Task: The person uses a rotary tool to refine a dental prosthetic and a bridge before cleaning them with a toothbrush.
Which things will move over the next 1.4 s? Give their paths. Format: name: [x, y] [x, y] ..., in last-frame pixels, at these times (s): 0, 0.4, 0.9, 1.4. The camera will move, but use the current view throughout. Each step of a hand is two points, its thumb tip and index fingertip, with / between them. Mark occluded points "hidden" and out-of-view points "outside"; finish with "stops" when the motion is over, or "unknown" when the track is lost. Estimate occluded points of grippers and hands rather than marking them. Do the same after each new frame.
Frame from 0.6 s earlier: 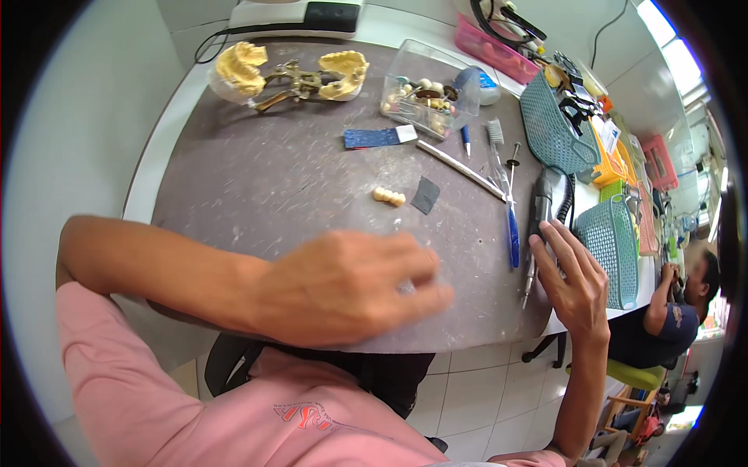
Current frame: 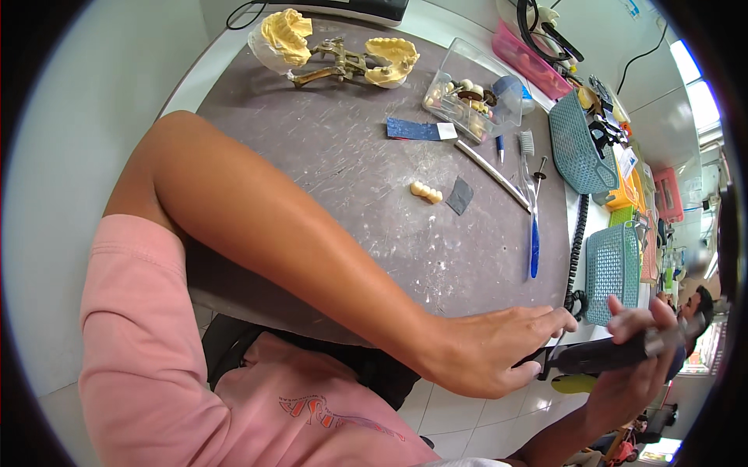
black rotary tool handpiece: [608, 353] [566, 312] [553, 322] [544, 284]
left hand: [535, 373]/[576, 319] [542, 359]/[543, 334] [533, 384]/[513, 350] [558, 349]/[524, 328]
right hand: [658, 366]/[650, 299] [601, 297]/[573, 253] [551, 336]/[555, 285] [564, 202]/[545, 208]

